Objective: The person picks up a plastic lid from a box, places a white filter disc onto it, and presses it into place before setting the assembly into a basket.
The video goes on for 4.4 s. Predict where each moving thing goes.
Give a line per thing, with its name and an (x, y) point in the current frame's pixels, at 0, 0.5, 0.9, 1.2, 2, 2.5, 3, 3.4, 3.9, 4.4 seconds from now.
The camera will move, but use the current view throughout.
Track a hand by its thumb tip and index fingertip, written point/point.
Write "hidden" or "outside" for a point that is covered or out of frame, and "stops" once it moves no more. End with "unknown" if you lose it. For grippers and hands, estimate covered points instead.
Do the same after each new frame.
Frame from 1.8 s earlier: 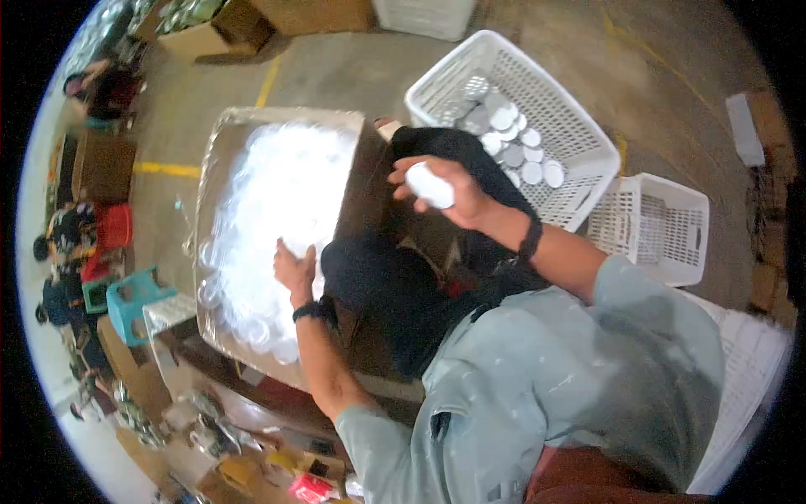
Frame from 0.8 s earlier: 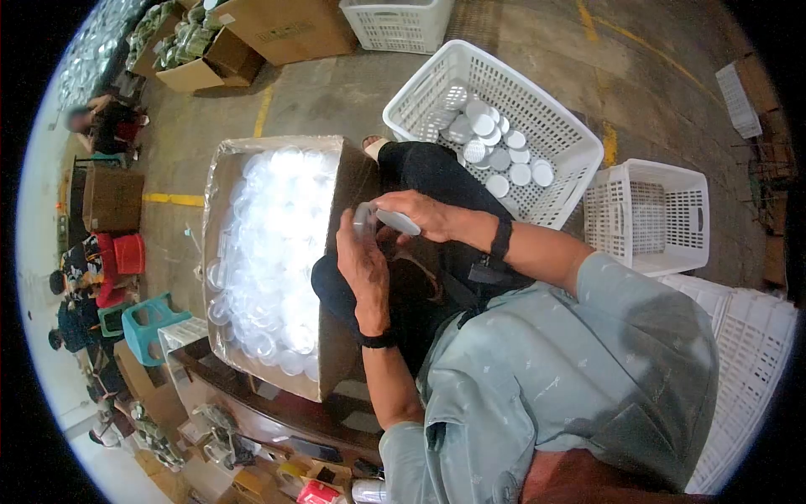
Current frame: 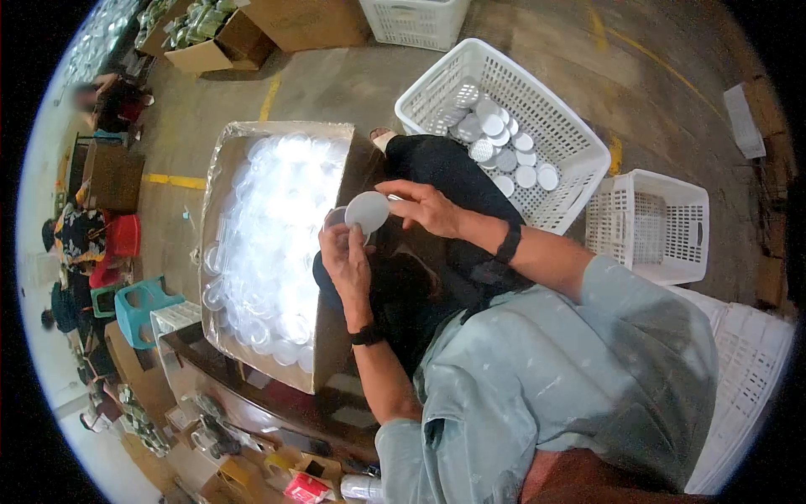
stack of white discs: (395, 199) (394, 209) (394, 217) (395, 216) (398, 220) (396, 225) (393, 222) (394, 229) (431, 170) (411, 184)
clear plastic lid: (345, 224) (352, 219) (359, 225) (358, 224) (358, 229) (355, 233) (355, 232) (360, 231) (456, 96) hidden
white filter disc: (366, 212) (360, 218) (359, 223) (358, 222) (358, 228) (355, 232) (357, 232) (361, 231) (456, 96) hidden
left hand: (355, 224)/(348, 218) (353, 225)/(326, 205) (369, 225)/(343, 207) (372, 227)/(346, 206) (373, 217)/(349, 211) (360, 215)/(350, 215) (338, 218)/(345, 209) (345, 217)/(348, 202) (289, 230)/(283, 226) (311, 200)/(295, 191)
right hand: (391, 197)/(377, 187) (388, 217)/(373, 192) (386, 228)/(370, 196) (387, 227)/(373, 201) (392, 230)/(376, 213) (391, 237)/(373, 216) (388, 233)/(368, 214) (393, 237)/(370, 225) (444, 137)/(407, 138) (417, 150)/(381, 169)

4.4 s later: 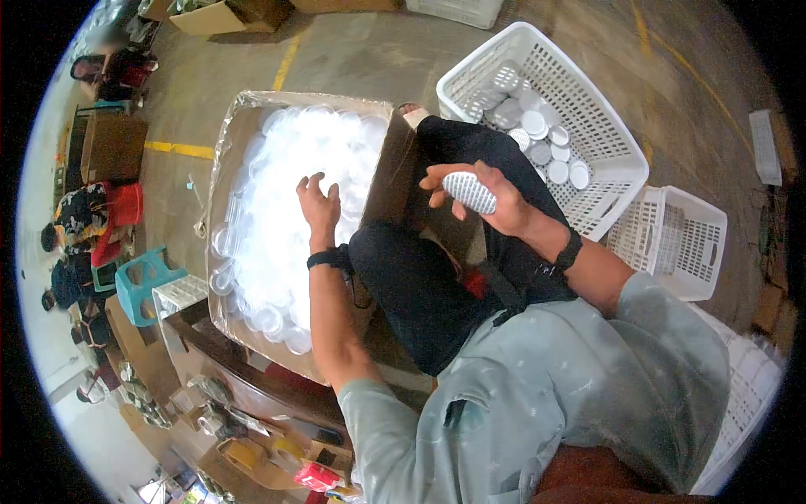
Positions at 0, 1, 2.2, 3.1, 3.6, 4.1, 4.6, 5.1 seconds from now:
stack of white discs: (470, 192) (463, 196) (454, 201) (442, 205) (446, 214) (440, 216) (443, 220) (442, 229)
clear plastic lid: hidden hidden (421, 197) (398, 210) (406, 211) (403, 217) (402, 222) (400, 227)
white filter disc: hidden hidden (444, 211) (399, 208) (406, 210) (403, 217) (401, 221) (400, 226)
left hand: (335, 184)/(317, 171) (341, 164)/(316, 149) (448, 218)/(428, 207) (382, 217)/(366, 201) (404, 217)/(385, 202) (416, 214)/(393, 201) (417, 209)/(385, 202) (413, 211)/(393, 206)
right hand: (483, 154)/(434, 167) (466, 170)/(426, 175) (441, 192)/(430, 171) (438, 206)/(420, 191) (438, 225)/(425, 185) (436, 226)/(420, 193) (440, 229)/(421, 201) (442, 238)/(419, 212)

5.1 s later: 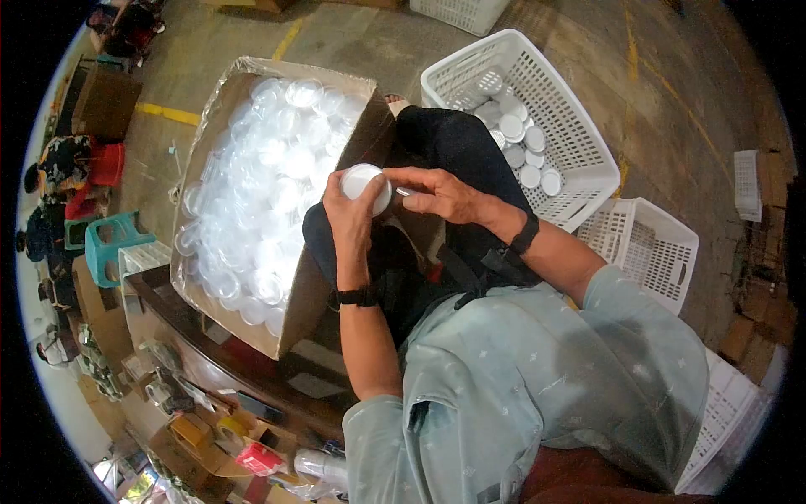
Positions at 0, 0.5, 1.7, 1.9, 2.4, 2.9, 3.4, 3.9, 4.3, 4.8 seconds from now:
stack of white discs: (405, 192) (406, 177) (412, 183) (412, 186) (414, 191) (415, 199) (466, 145) (443, 153) (443, 151) (434, 157)
left hand: (380, 173)/(362, 170) (380, 194)/(365, 165) (364, 191)/(368, 161) (358, 184)/(363, 162) (355, 172)/(358, 163) (358, 172)/(365, 170) (308, 158)/(310, 149) (327, 154)/(333, 128) (313, 168)/(319, 159) (308, 185)/(309, 172)
right hand: (403, 198)/(386, 175) (401, 182)/(389, 159) (403, 194)/(390, 170) (401, 197)/(387, 169) (404, 203)/(388, 178) (403, 216)/(388, 185) (482, 116)/(453, 97) (451, 125)/(418, 122) (463, 114)/(413, 125) (446, 121)/(404, 131)

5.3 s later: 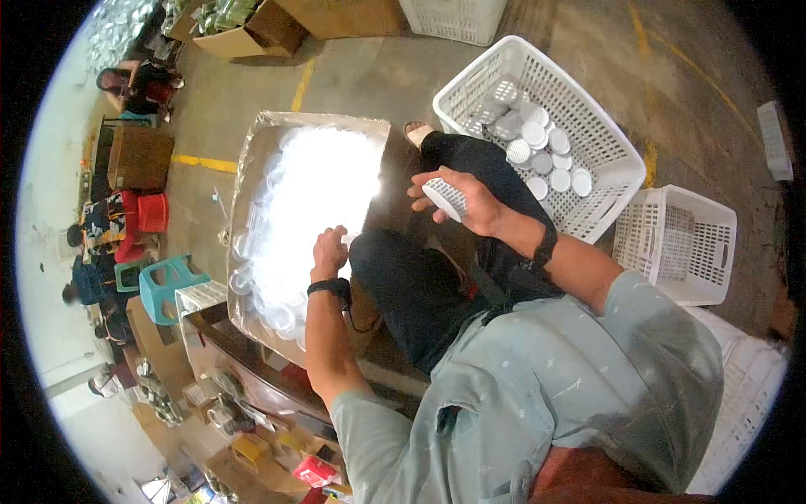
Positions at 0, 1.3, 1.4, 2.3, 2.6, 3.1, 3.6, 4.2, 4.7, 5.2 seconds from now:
stack of white discs: (445, 199) (445, 203) (445, 203) (442, 205) (443, 206) (442, 206) (441, 210) (442, 217) (423, 211) (421, 214)
clear plastic lid: hidden hidden hidden hidden hidden (321, 261) (356, 225) (416, 206) (384, 218) (386, 224)
left hand: (341, 239)/(343, 231) (322, 244)/(313, 223) (325, 255)/(324, 226) (320, 257)/(322, 256) (326, 255)/(328, 255) (321, 258)/(316, 256) (341, 231)/(351, 218) (429, 228)/(422, 213) (385, 228)/(379, 223) (381, 225)/(364, 203)
right hand: (443, 164)/(416, 179) (441, 167)/(417, 187) (440, 167)/(415, 187) (436, 169)/(414, 190) (437, 169)/(414, 191) (435, 170)/(413, 191) (430, 178)/(411, 196) (427, 192)/(416, 206) (421, 215)/(406, 196) (419, 218)/(407, 202)

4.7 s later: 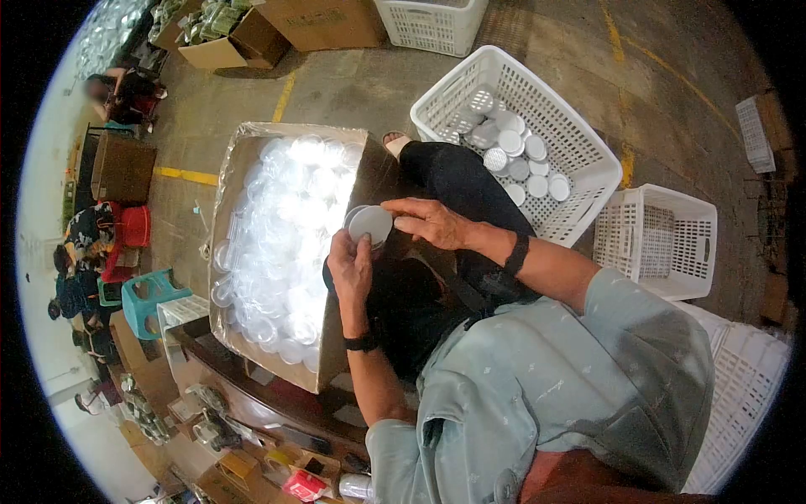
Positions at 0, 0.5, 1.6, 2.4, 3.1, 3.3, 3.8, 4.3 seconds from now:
stack of white discs: (402, 217) (400, 220) (401, 227) (404, 227) stops
clear plastic lid: (363, 226) (365, 231) (370, 234) (371, 236) (369, 233) (373, 225) (379, 228) (379, 229)
left hand: (364, 235)/(358, 230) (360, 231)/(343, 210) (378, 218)/(362, 218) (364, 220)/(366, 218) (352, 225)/(355, 208) (354, 230)/(354, 211) (362, 240)/(359, 217) (367, 239)/(370, 218)
right hand: (399, 220)/(384, 203) (397, 223)/(386, 208) (399, 231)/(386, 212) (399, 233)/(384, 215) (398, 245)/(379, 218) (398, 234)/(384, 208) (399, 239)/(386, 209) (401, 242)/(385, 216)

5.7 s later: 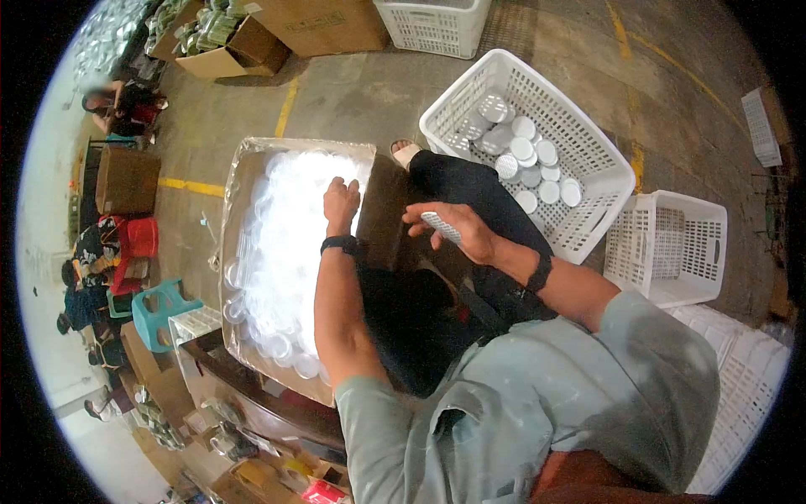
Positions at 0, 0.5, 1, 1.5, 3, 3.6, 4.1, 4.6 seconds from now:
stack of white discs: (441, 227) (431, 227) (431, 232) (435, 239) (424, 246) (422, 251) stops
clear plastic lid: hidden hidden (387, 237) (406, 247) (392, 254) (390, 254) (390, 259) (391, 261)
white filter disc: hidden hidden hidden (421, 245) (393, 253) (390, 253) (390, 258) (391, 261)
left hand: (353, 177)/(342, 179) (345, 179)/(340, 179) (372, 236)/(362, 220) (412, 250)/(391, 232) (407, 255)/(375, 236) (406, 251)/(375, 237) (401, 245)/(383, 244) (385, 244)/(387, 248)
right hand: (439, 202)/(411, 207) (425, 209)/(402, 212) (428, 199)/(407, 206) (416, 219)/(408, 212) (413, 253)/(403, 224) (415, 251)/(400, 232) (417, 263)/(402, 237) (416, 264)/(401, 240)

